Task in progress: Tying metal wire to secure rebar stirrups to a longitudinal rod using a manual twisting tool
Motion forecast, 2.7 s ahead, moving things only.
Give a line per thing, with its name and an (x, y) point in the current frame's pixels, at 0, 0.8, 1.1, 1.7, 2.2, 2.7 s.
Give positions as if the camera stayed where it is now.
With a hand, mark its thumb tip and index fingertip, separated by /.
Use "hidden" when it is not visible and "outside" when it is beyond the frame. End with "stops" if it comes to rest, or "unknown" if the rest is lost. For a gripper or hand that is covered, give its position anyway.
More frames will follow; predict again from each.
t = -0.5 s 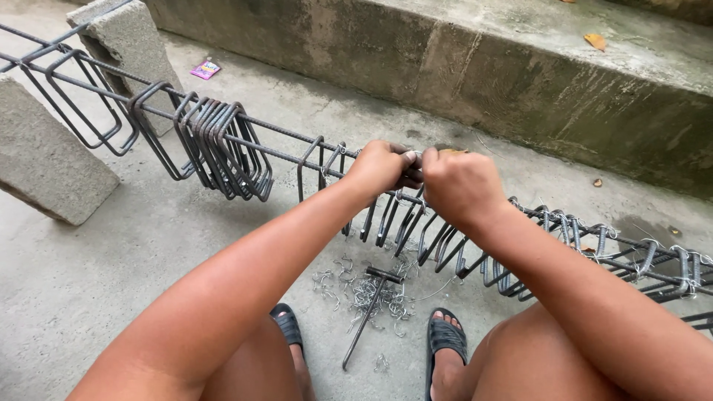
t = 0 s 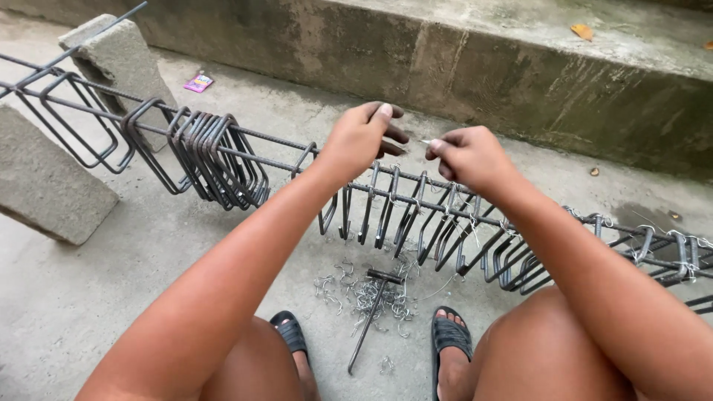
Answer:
thin metal tie wire: (417, 138) (344, 88) (353, 130) (329, 139) (276, 165) (287, 172)
left hand: (387, 107)/(404, 112) (347, 90)/(348, 81) (357, 129)/(353, 129) (327, 143)/(320, 144) (273, 151)/(271, 151) (287, 150)/(286, 147)
right hand: (435, 144)/(430, 157) (485, 190)/(468, 200) (478, 219)/(465, 224) (502, 221)/(497, 229) (519, 233)/(525, 226) (468, 250)/(474, 245)

